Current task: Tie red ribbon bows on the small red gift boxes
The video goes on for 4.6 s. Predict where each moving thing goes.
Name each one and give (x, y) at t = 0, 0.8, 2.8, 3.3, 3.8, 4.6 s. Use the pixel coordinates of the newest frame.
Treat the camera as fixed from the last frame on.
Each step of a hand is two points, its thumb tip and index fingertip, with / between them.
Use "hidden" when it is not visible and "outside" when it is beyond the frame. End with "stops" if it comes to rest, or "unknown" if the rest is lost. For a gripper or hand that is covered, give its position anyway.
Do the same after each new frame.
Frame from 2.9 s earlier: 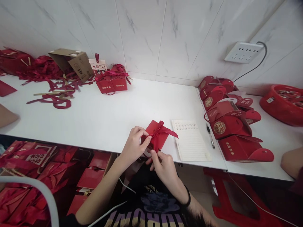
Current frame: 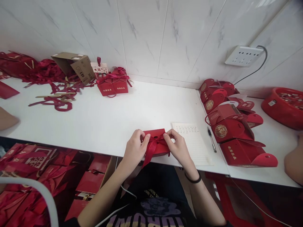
small red gift box with ribbon: (155, 143) (157, 142) outside hidden hidden hidden
black and clear pen: (212, 139) (212, 139) hidden (227, 132) (213, 130) (209, 129)
left hand: (148, 134)/(145, 141) (150, 142)/(144, 132) outside unknown
right hand: (165, 133)/(166, 140) (176, 135)/(175, 138) unknown

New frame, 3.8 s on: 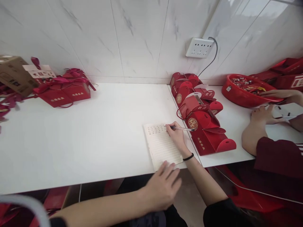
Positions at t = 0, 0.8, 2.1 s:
left hand: (176, 192)/(180, 178) (170, 189)/(173, 183) (187, 186)/(190, 185)
right hand: (166, 125)/(169, 128) (167, 127)/(172, 132) (174, 123)/(177, 130)

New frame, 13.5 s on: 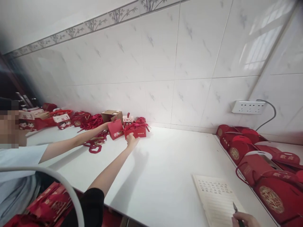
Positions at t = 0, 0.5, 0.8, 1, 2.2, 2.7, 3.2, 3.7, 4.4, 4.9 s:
small red gift box with ribbon: (130, 132) (131, 129) (131, 130) (133, 139) (190, 198) (193, 196) (187, 198) (187, 199) (187, 199) (194, 203)
left hand: (141, 135)/(139, 133) (134, 126)/(128, 125) (134, 132)/(125, 127) (133, 142)/(125, 134) (172, 191)/(170, 185) (184, 176)/(184, 177) (173, 178)/(171, 181) (155, 174)/(153, 177) (143, 174)/(139, 180) (155, 144)/(155, 151)

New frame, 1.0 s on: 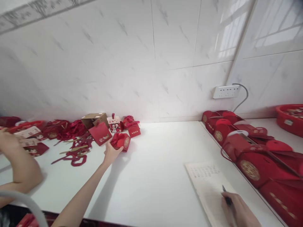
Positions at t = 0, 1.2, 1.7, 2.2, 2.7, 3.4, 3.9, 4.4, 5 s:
small red gift box with ribbon: (121, 142) (184, 192) (186, 190) (181, 192) (181, 192) (181, 192) (186, 202) (188, 216) (184, 195)
left hand: (121, 145)/(110, 138) (165, 190)/(163, 183) (176, 171)/(176, 172) (165, 175)/(164, 179) (147, 175)/(146, 177) (135, 178)/(132, 185) (140, 147)/(142, 153) (173, 144)/(183, 142) (162, 174)/(162, 176)

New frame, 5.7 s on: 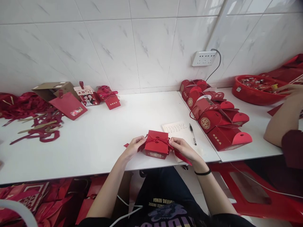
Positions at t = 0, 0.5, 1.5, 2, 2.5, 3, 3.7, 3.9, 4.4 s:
left hand: (148, 138)/(143, 145) (147, 139)/(142, 146) (148, 139)/(143, 147) (150, 147)/(147, 155) (149, 149)/(144, 155) (149, 149)/(146, 155) (146, 148)/(142, 155) (145, 148)/(140, 155) (145, 149)/(139, 154)
right hand: (168, 140)/(172, 148) (168, 143)/(172, 148) (166, 143)/(169, 148) (166, 145)/(170, 150) (165, 146)/(171, 150) (164, 147)/(169, 151) (171, 146)/(175, 150) stops

